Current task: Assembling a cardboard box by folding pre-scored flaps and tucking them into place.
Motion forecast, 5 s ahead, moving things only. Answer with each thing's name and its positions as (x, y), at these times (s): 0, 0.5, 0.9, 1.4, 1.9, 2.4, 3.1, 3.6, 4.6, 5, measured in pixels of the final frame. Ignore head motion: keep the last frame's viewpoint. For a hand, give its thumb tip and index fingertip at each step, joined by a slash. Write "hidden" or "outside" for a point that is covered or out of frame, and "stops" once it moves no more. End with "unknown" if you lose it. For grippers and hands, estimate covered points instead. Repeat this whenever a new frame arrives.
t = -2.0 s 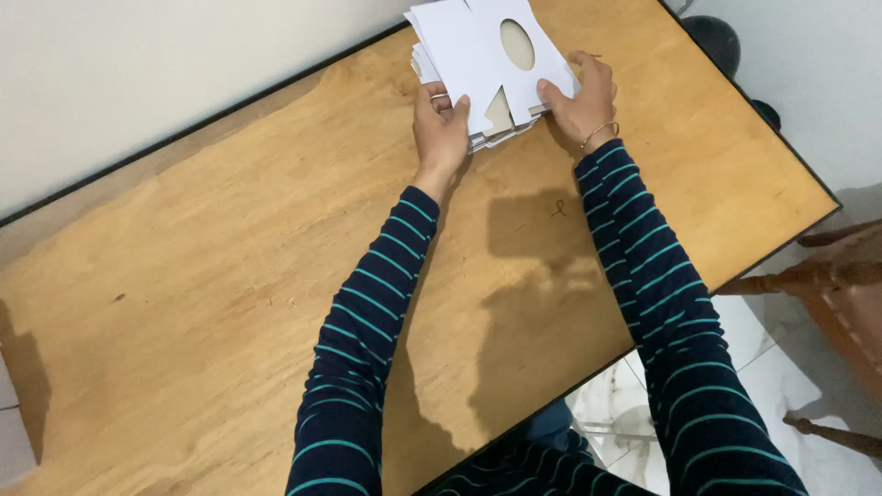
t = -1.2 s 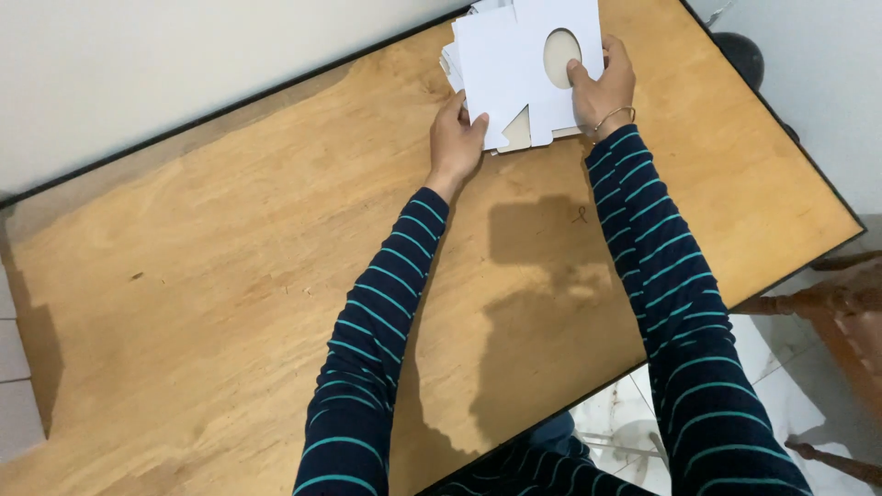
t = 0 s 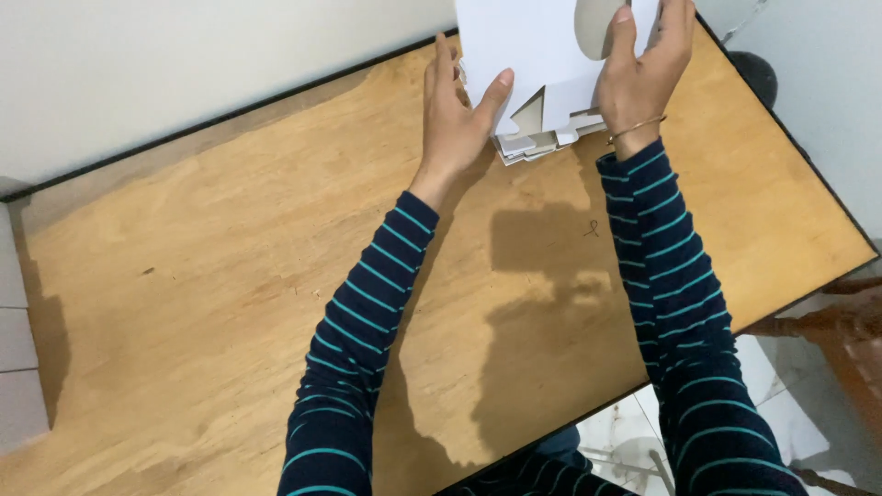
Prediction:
white cardboard box with oval window: (549, 48) (384, 123) (337, 155) (326, 130) (329, 133) (343, 133) (336, 145) (325, 155) (349, 137) (352, 136)
left hand: (506, 76)/(434, 35) (376, 200)/(278, 87) (318, 221)/(250, 120) (330, 191)/(221, 130) (307, 171)/(208, 128) (304, 189)/(206, 116) (265, 170)/(277, 167) (196, 164)/(210, 210) (221, 164)/(232, 161) (223, 163)/(239, 172)
right hand: (630, 10)/outside (420, 154)/(439, 70) (383, 185)/(392, 94) (384, 133)/(368, 86) (412, 100)/(388, 57) (427, 92)/(368, 79) (391, 106)/(405, 62) (415, 89)/(445, 127) (442, 71)/(467, 106) (444, 66)/(479, 108)

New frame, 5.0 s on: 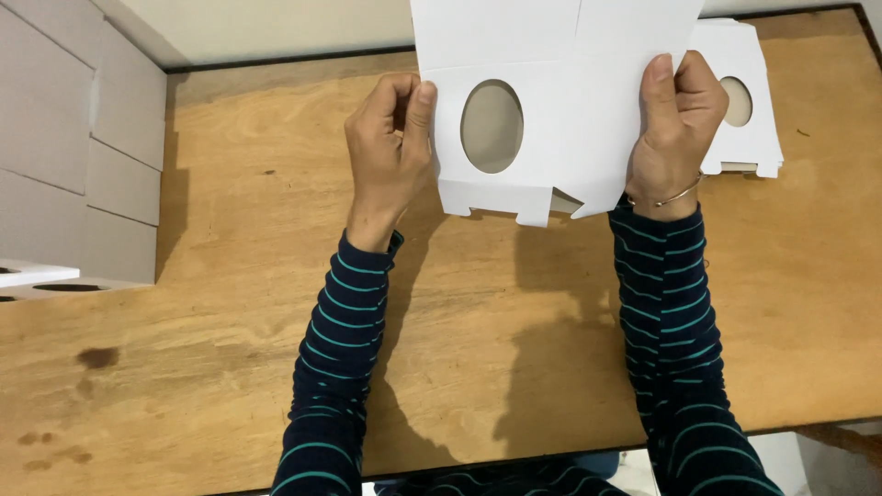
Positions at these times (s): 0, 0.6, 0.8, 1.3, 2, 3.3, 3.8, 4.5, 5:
white cardboard box with oval window: (543, 99) (543, 103) (543, 103) (533, 111) (550, 101) (582, 91) (593, 84) (603, 81) (573, 99)
left hand: (427, 88)/(428, 102) (424, 98)/(416, 130) (423, 84)/(428, 106) (413, 87)/(406, 131) (432, 92)/(416, 137) (465, 108)/(438, 143) (467, 114)/(439, 144) (478, 121)/(432, 161) (461, 113)/(439, 124)
right hand: (661, 56)/(667, 109) (659, 60)/(666, 112) (661, 63)/(655, 99) (652, 67)/(656, 112) (673, 58)/(680, 112) (716, 48)/(710, 106) (727, 45)/(717, 104) (753, 45)/(713, 64) (718, 54)/(699, 105)

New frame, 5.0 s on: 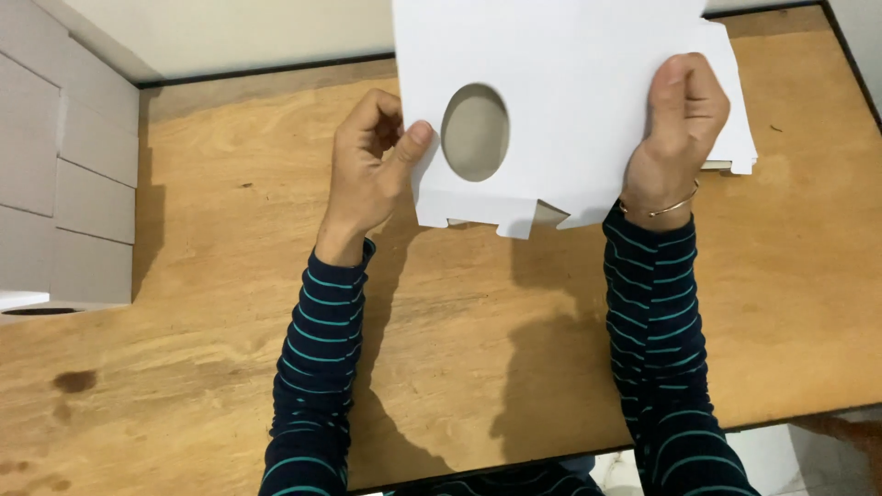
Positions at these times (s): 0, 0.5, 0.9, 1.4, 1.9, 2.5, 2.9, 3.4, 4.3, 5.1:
white cardboard box with oval window: (537, 107) (498, 120) (493, 119) (488, 115) (484, 122) (465, 113) (438, 98) (486, 91) (464, 78) (454, 79)
left hand: (426, 126)/(406, 137) (404, 110)/(406, 80) (397, 110)/(396, 78) (391, 110)/(391, 82) (385, 108)/(385, 82) (359, 102)/(360, 87) (330, 94)/(332, 79) (393, 115)/(379, 87) (361, 106)/(345, 85) (348, 105)/(333, 80)
right hand: (677, 59)/(664, 109) (616, 77)/(631, 137) (617, 79)/(614, 111) (612, 80)/(611, 94) (623, 82)/(623, 136) (602, 94)/(610, 146) (580, 97)/(568, 95) (631, 88)/(621, 137) (590, 97)/(604, 148) (586, 110)/(601, 158)

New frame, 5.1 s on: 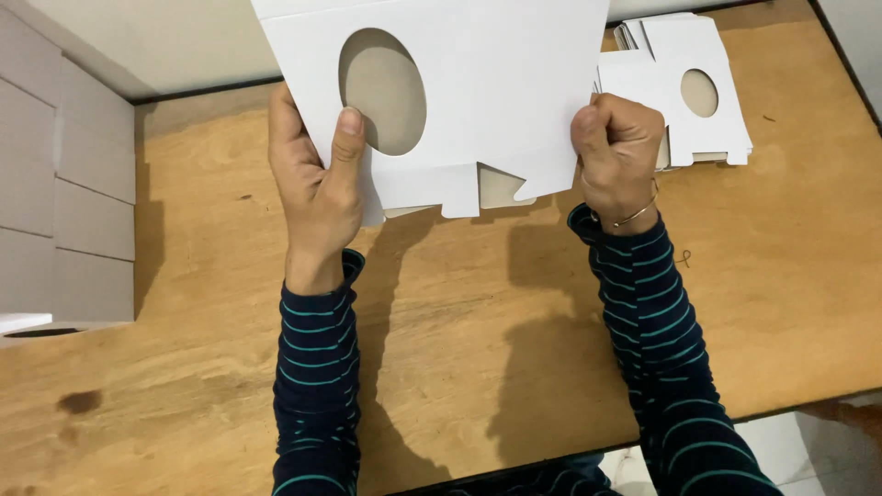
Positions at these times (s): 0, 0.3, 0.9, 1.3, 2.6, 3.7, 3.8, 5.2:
white cardboard box with oval window: (452, 83) (458, 82) (483, 89) (472, 118) (502, 151) (460, 166) (460, 148) (504, 126)
left hand: (349, 113)/(332, 89) (355, 115)/(338, 98) (387, 120)/(373, 96) (437, 132)/(341, 50) (386, 143)/(394, 77) (412, 134)/(403, 98) (382, 119)/(363, 81) (466, 157)/(415, 87)
right hand: (584, 107)/(601, 154) (583, 108)/(599, 148) (614, 88)/(597, 58) (558, 102)/(550, 69) (573, 81)/(593, 71) (478, 222)/(488, 101) (479, 204)/(507, 87) (568, 129)/(566, 73)

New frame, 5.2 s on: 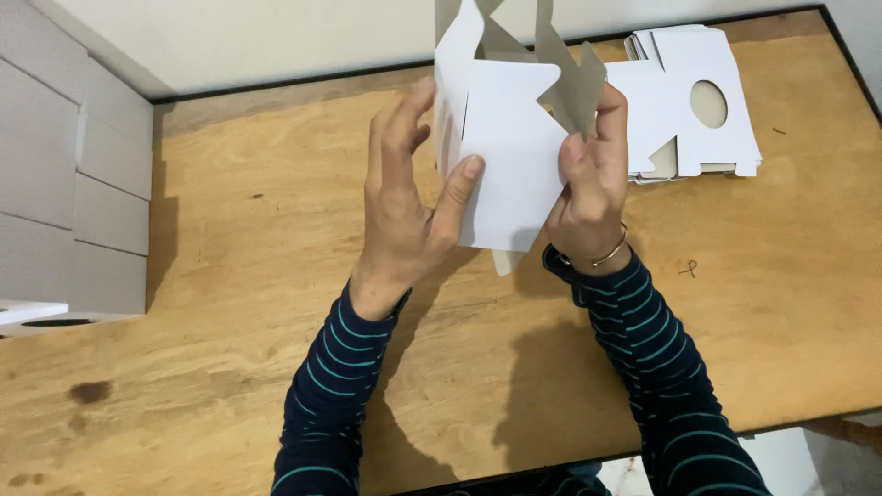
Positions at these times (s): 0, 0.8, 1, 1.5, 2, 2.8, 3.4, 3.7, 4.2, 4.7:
white cardboard box with oval window: (510, 131) (506, 122) (488, 121) (496, 118) (512, 119) (500, 123) (526, 114) (541, 116) (518, 132) (525, 125)
left hand: (472, 161)/(424, 92) (511, 177)/(502, 163) (506, 170)/(490, 166) (506, 178)/(494, 181) (460, 149)/(469, 158) (437, 160)/(456, 164) (477, 171)/(488, 174) (487, 173)/(502, 174) (502, 191)/(498, 182) (481, 179)/(486, 180)
right hand: (572, 136)/(572, 81) (566, 155)/(571, 99) (526, 161)/(550, 85) (526, 169)/(525, 170) (551, 153)/(536, 160) (531, 161)/(523, 154) (506, 189)/(518, 191) (537, 181)/(536, 193) (526, 197)/(528, 206) (520, 183)/(519, 177)

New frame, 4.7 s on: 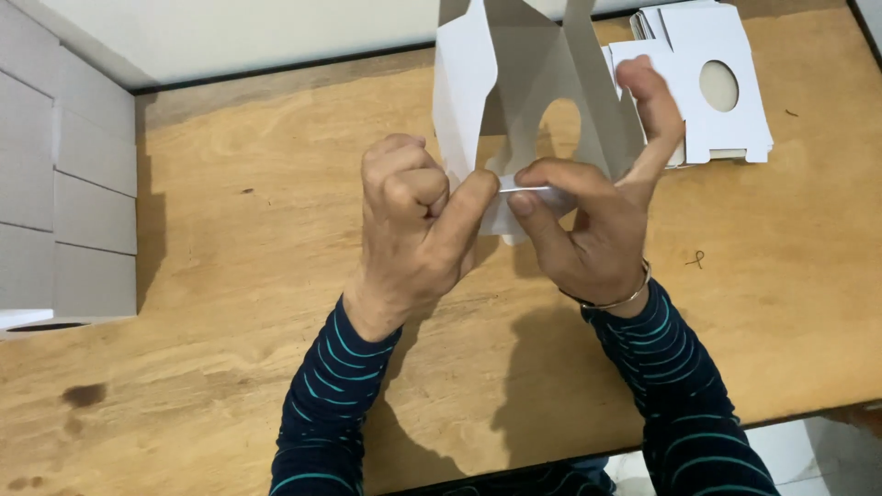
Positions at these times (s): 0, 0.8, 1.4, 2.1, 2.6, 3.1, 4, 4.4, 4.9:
white cardboard box with oval window: (526, 117) (497, 134) (507, 128) (512, 123) (517, 118) (504, 110) stops
left hand: (480, 176)/(485, 178) (494, 198)/(491, 195) (488, 188)/(483, 185) (507, 193)/(505, 188) (504, 193)/(492, 191) (500, 190)/(494, 185) (453, 174)/(509, 188) (464, 177)/(497, 196) (508, 181)/(506, 183)
right hand: (521, 180)/(521, 174) (517, 191)/(516, 185) (533, 177)/(532, 175) (541, 186)/(529, 186) (550, 179)/(548, 194) (548, 179)/(550, 178) (546, 170)/(539, 193) (537, 173)/(531, 190) (538, 175)/(532, 180)

